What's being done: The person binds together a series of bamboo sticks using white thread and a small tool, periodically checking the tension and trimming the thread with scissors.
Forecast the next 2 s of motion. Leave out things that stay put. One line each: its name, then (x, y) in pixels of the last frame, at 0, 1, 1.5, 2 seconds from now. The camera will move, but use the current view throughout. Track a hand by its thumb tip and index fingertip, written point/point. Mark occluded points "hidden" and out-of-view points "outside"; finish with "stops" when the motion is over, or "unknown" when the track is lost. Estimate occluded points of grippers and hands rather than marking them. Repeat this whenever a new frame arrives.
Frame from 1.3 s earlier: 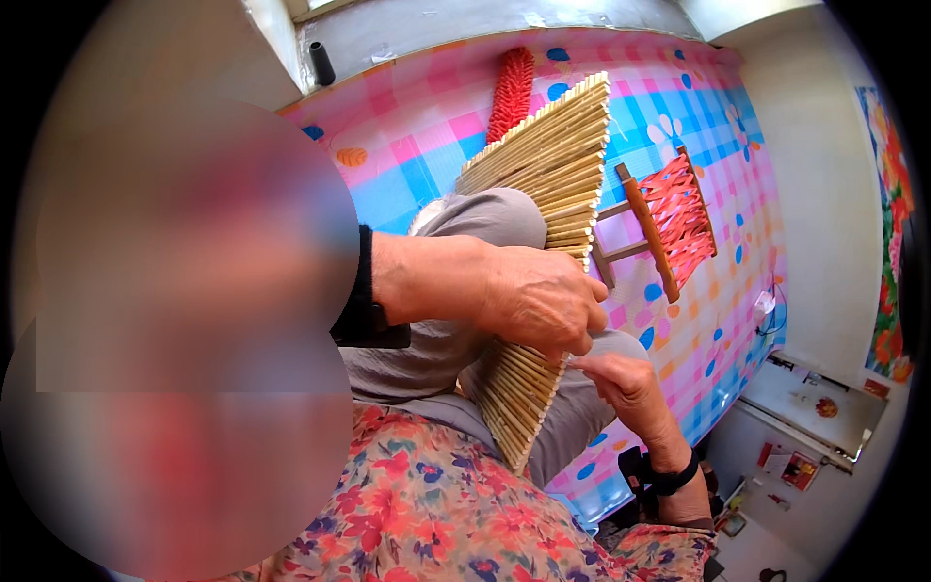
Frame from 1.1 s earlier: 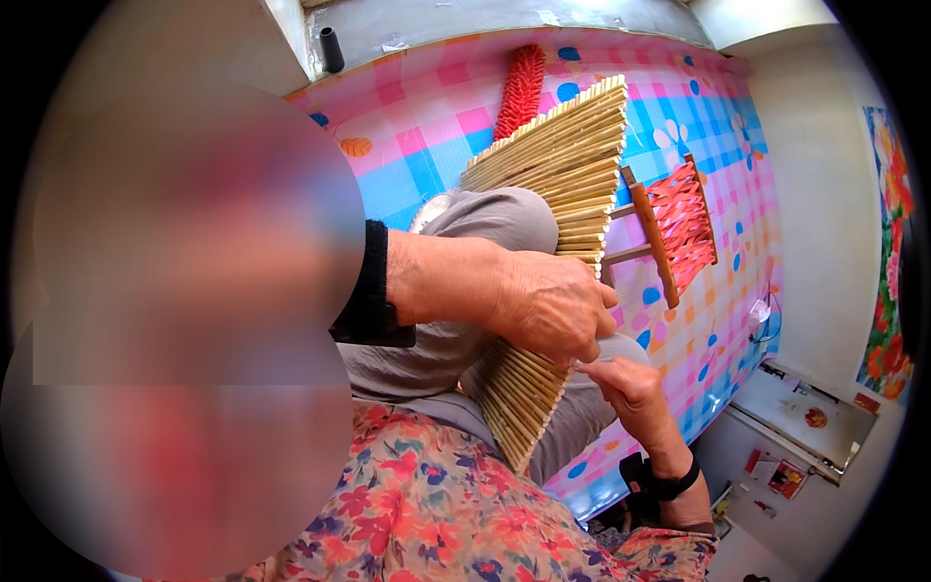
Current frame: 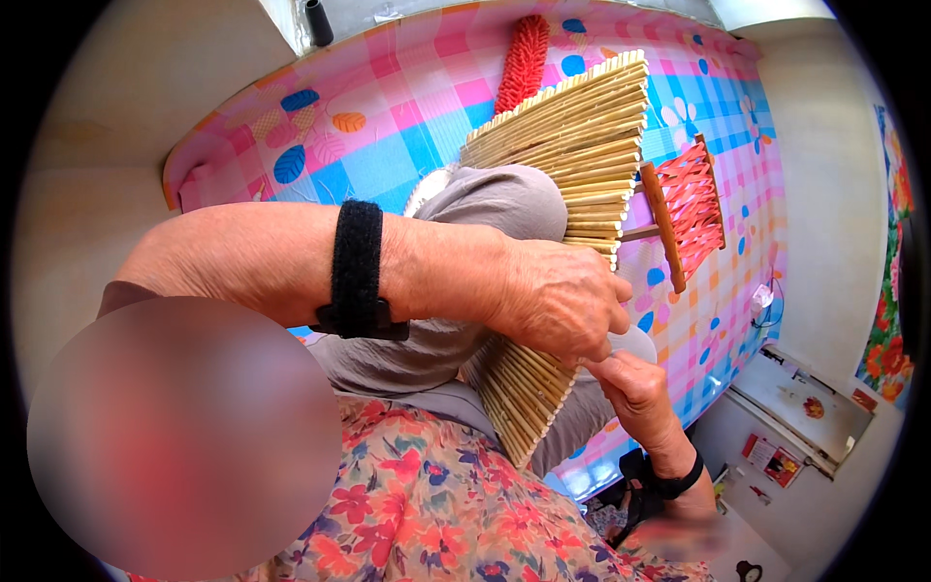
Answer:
bound bamboo stick mat: (591, 218) (588, 215) (586, 201) (639, 344)
left hand: (563, 357)/(575, 346) (563, 346)/(573, 332) (561, 331)/(576, 311) (647, 312)/(668, 287)
right hand: (597, 375)/(586, 363) (580, 347)/(571, 342) (521, 411)/(564, 368) (667, 405)/(694, 383)

